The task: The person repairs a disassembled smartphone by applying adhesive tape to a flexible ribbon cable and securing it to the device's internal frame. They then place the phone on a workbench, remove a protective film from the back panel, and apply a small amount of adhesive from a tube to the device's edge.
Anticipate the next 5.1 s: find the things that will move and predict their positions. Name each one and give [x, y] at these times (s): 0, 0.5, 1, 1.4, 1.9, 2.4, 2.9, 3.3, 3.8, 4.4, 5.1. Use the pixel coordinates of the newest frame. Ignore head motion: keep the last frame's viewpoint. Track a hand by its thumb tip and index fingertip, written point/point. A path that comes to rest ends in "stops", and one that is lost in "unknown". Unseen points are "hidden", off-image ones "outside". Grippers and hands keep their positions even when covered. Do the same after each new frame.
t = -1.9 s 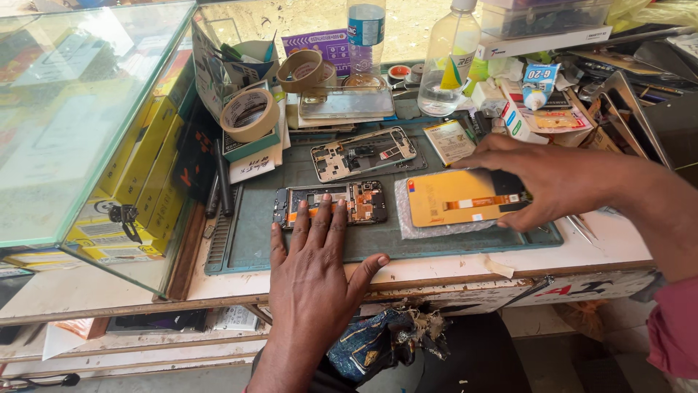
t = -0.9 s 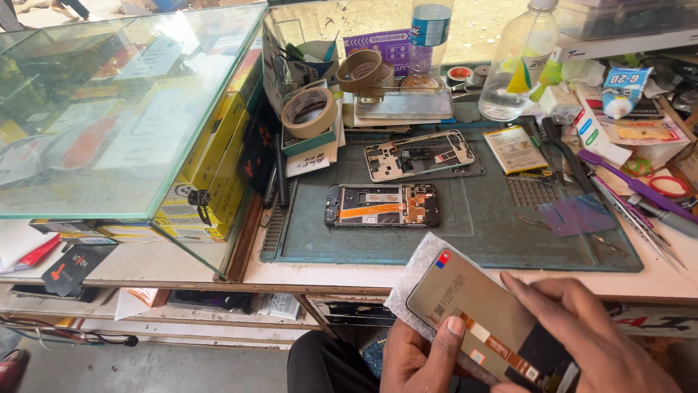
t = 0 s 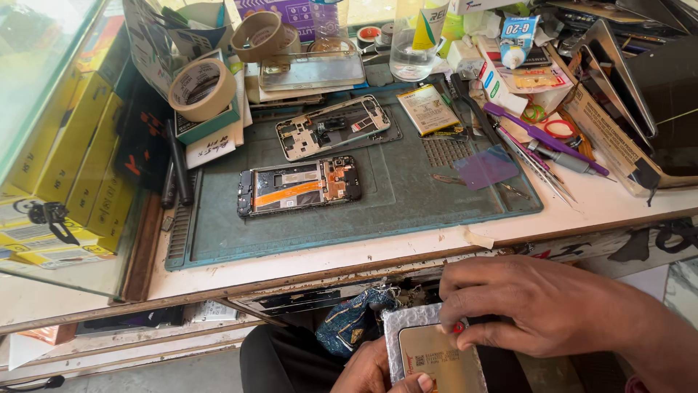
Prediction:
replacement phone screen: [438, 369] [445, 373] [432, 369] [427, 367] [446, 349] [451, 347] [453, 288] [393, 326] [376, 314] [331, 94] [306, 73]
bubble wrap sleeve: [430, 351] [435, 359] [423, 354] [420, 351] [419, 325] [396, 326] [406, 330] [411, 299] [380, 290] [342, 105] [311, 77]
small red and blue pull tab: [458, 326] [470, 324] [481, 322] [489, 320] [494, 341] [499, 363] [504, 387] hidden hidden hidden hidden
left hand: [427, 371]/[434, 332] [430, 377]/[437, 345] [414, 371]/[431, 344] [409, 366]/[420, 336] [422, 345]/[427, 304] [420, 345]/[409, 299] [381, 340]/[390, 311] [359, 357]/[386, 318] [347, 329]/[362, 288] [275, 198]/[262, 161] [292, 214]/[271, 182]
right hand: [466, 349]/[451, 327] [460, 346]/[468, 329] [461, 336]/[466, 327] [497, 325]/[502, 321] [503, 374]/[505, 353] [481, 361]/[477, 343] [495, 322]/[504, 299] [400, 366]/[398, 343] [412, 375]/[416, 296] [361, 137]/[369, 89] [333, 98]/[334, 62]

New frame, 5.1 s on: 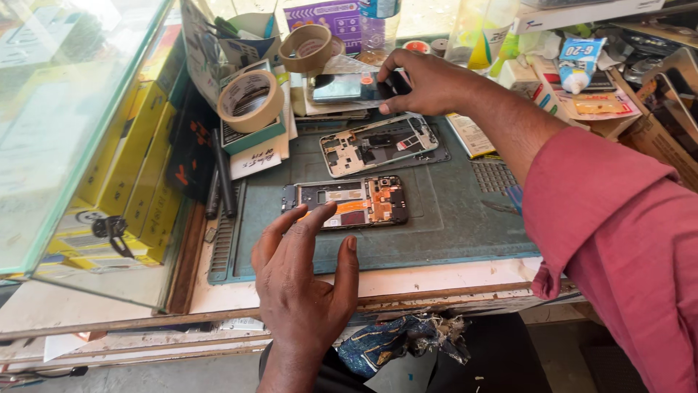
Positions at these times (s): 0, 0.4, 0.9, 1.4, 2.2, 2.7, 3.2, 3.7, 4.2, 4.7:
bubble wrap sleeve: [362, 92] [380, 92] stops
phone chassis with orange ribbon cable: [345, 203] [345, 203] [353, 207] [371, 205] [458, 237] [434, 283] [406, 297] [421, 216] [415, 218] [418, 224]
left hand: [349, 241]/[332, 208] [358, 244]/[337, 202] [346, 239]/[329, 163] [360, 244]/[346, 151] [469, 305]/[490, 208] [417, 294]/[465, 245] [391, 315]/[401, 247] [324, 232]/[358, 218] [346, 228]/[348, 219] [367, 253]/[349, 225]
right hand: [384, 114]/[386, 77] [414, 134]/[402, 83] [530, 284]/[511, 249] [477, 279]/[485, 233] [528, 236]/[514, 189] [530, 304]/[519, 258] [464, 354]/[449, 298] [491, 218]/[459, 190] [461, 206]/[435, 191] [459, 210]/[434, 189]

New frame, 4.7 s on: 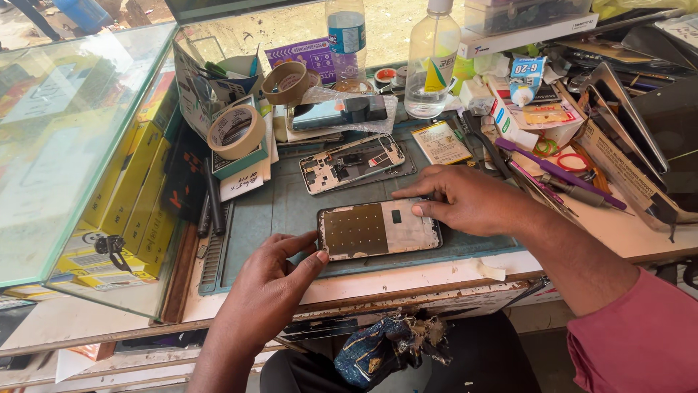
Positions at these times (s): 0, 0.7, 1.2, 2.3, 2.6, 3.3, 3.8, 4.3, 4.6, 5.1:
small metal blade: [460, 214] [460, 214] [453, 213] [347, 207] [334, 211] [334, 210] [347, 208] [332, 210] [351, 209] [355, 208]
left hand: [324, 253]/[314, 232] [338, 277]/[318, 234] [373, 318]/[341, 241] [372, 314]/[335, 244] [371, 313]/[335, 245] [371, 310]/[334, 245] [367, 309]/[332, 245] stops
right hand: [413, 213]/[392, 195] [463, 200]/[460, 189] [455, 219]/[461, 209] [357, 207]/[362, 199] [346, 212]/[350, 206] [345, 213]/[347, 205] [353, 212]/[359, 205] [344, 213]/[346, 207] [356, 210]/[366, 204] [359, 210]/[362, 205]

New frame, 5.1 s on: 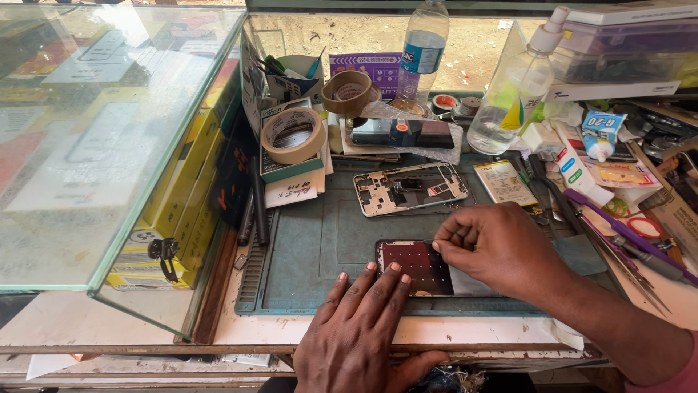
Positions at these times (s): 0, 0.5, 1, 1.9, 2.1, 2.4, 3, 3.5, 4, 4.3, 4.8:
small metal blade: [430, 243] [430, 242] [386, 244] [498, 242] [493, 242] [467, 242] [388, 241] [490, 218] [416, 250] [396, 263] [393, 282]
left hand: [440, 360]/[397, 278] [441, 361]/[398, 278] [441, 360]/[398, 278] [439, 360]/[400, 276] [439, 362]/[402, 277] [439, 363]/[402, 275] [442, 361]/[399, 276] [426, 347]/[388, 273] [365, 299]/[367, 244] [357, 293]/[369, 239] [357, 287]/[368, 232]
right hand: [436, 247]/[437, 240] [434, 246]/[440, 239] [396, 247]/[402, 245] [506, 250]/[516, 250] [502, 247]/[509, 246] [476, 246]/[479, 241] [397, 243]/[403, 240] [498, 219]/[491, 213] [435, 247]/[421, 246] [410, 259]/[391, 256] [405, 282]/[388, 277]

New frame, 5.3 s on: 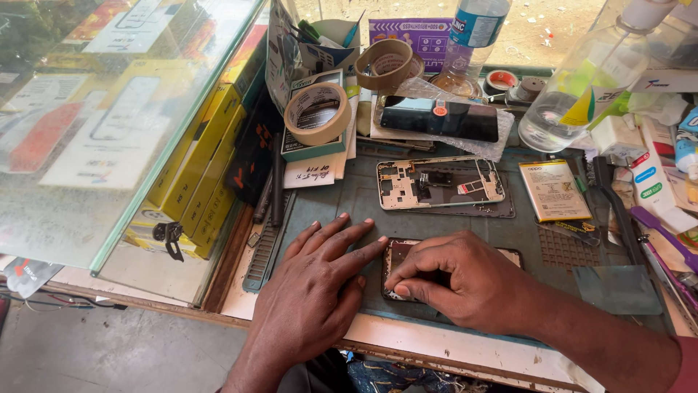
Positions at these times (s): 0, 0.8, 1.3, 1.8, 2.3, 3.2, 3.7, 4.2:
small metal blade: [393, 293] [425, 296] [524, 292] [536, 285] hidden hidden [523, 294] [516, 300]
left hand: [353, 282]/[381, 240] [392, 305]/[379, 235] [387, 304]/[378, 236] [391, 295]/[392, 232] [457, 334]/[443, 264] [468, 299]/[463, 290] [485, 377]/[468, 293] [485, 369]/[468, 291]
right hand: [400, 291]/[389, 287] [430, 289]/[426, 285] [524, 284]/[510, 284] [548, 280]/[531, 282] [545, 245]/[526, 250] [516, 277]/[504, 267] [539, 292]/[530, 293] [527, 299]/[518, 299]

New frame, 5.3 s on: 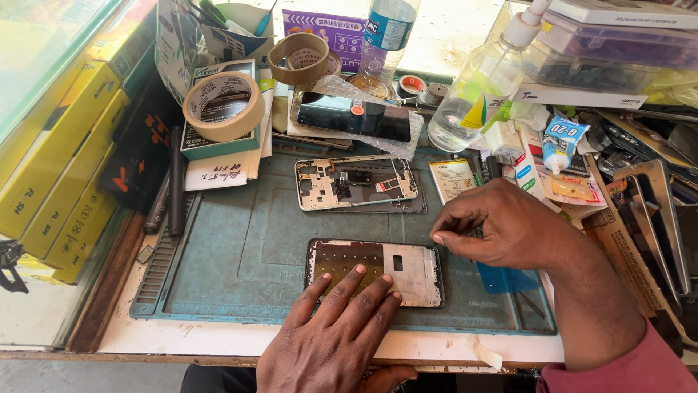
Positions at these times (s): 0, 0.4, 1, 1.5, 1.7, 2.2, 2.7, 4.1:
small metal blade: [435, 243] [434, 245] [436, 248] [441, 298] [440, 301] [411, 303] [376, 244] [312, 237]
left hand: [409, 375]/[389, 294] [408, 375]/[391, 294] [408, 374]/[389, 295] [410, 378]/[390, 297] [411, 377]/[388, 296] [408, 377]/[389, 293] [411, 374]/[388, 299] [391, 353]/[385, 304]
right hand: [437, 242]/[436, 235] [440, 248]/[432, 238] [439, 251]/[437, 240] [450, 295]/[447, 294] [449, 297]/[445, 299] [424, 296]/[414, 299] [392, 247]/[379, 239] [322, 241]/[316, 233]

